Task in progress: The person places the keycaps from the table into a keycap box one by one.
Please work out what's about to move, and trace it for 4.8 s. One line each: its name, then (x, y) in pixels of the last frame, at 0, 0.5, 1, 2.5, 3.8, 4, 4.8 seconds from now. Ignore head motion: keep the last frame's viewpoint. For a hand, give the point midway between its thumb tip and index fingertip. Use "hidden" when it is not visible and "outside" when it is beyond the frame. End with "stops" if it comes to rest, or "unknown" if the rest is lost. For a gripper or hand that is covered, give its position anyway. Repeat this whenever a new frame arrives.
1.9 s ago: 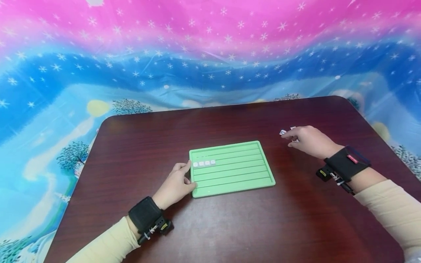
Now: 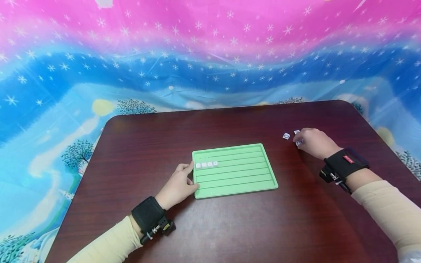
white keycap: (298, 143) (298, 143) (296, 144) (286, 145) (268, 148) (266, 149) (256, 151)
right hand: (300, 144) (300, 144) (299, 145) (286, 147) (270, 151) (266, 151) (257, 153)

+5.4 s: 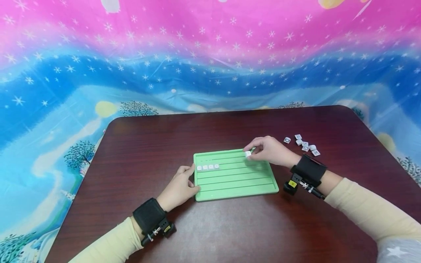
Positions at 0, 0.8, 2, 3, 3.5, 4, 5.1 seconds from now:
white keycap: (248, 154) (239, 159) (229, 163) (222, 165) stops
right hand: (250, 156) (241, 161) (229, 166) (223, 169) (222, 169) (223, 168) (230, 166)

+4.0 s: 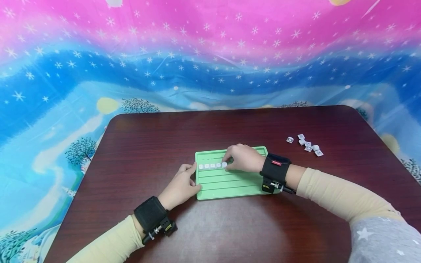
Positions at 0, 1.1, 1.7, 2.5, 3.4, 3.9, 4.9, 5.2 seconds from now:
right hand: (225, 168) (232, 166) (253, 151) (289, 136) (306, 141) stops

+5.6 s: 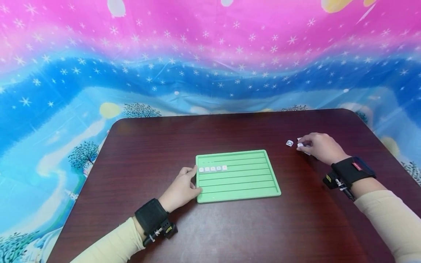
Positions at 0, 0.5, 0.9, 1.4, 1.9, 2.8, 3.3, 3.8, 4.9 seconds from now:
white keycap: (300, 145) (297, 146) (293, 147) (285, 150) (276, 153) (259, 158) (254, 159) (249, 160) (236, 164)
right hand: (301, 146) (299, 148) (295, 150) (286, 153) (277, 156) (260, 162) (255, 162) (250, 163) (238, 168)

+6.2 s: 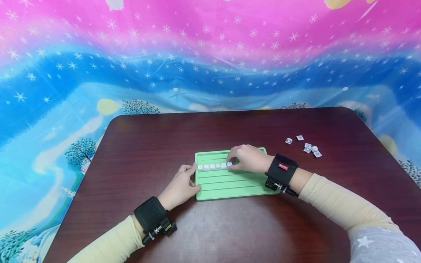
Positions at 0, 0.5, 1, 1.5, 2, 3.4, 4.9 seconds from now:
right hand: (230, 168) (231, 167) (230, 168) (230, 168) (232, 165) (302, 140) (316, 148)

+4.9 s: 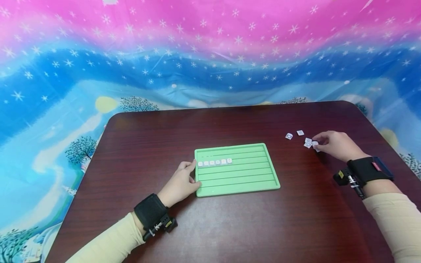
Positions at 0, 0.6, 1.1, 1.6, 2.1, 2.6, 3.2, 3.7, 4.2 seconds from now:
white keycap: (315, 144) (314, 143) (318, 143) (313, 144) (305, 147) (298, 148) (284, 148) (281, 149) (277, 150)
right hand: (317, 143) (316, 145) (319, 144) (314, 146) (307, 148) (300, 148) (286, 150) (282, 151) (279, 151)

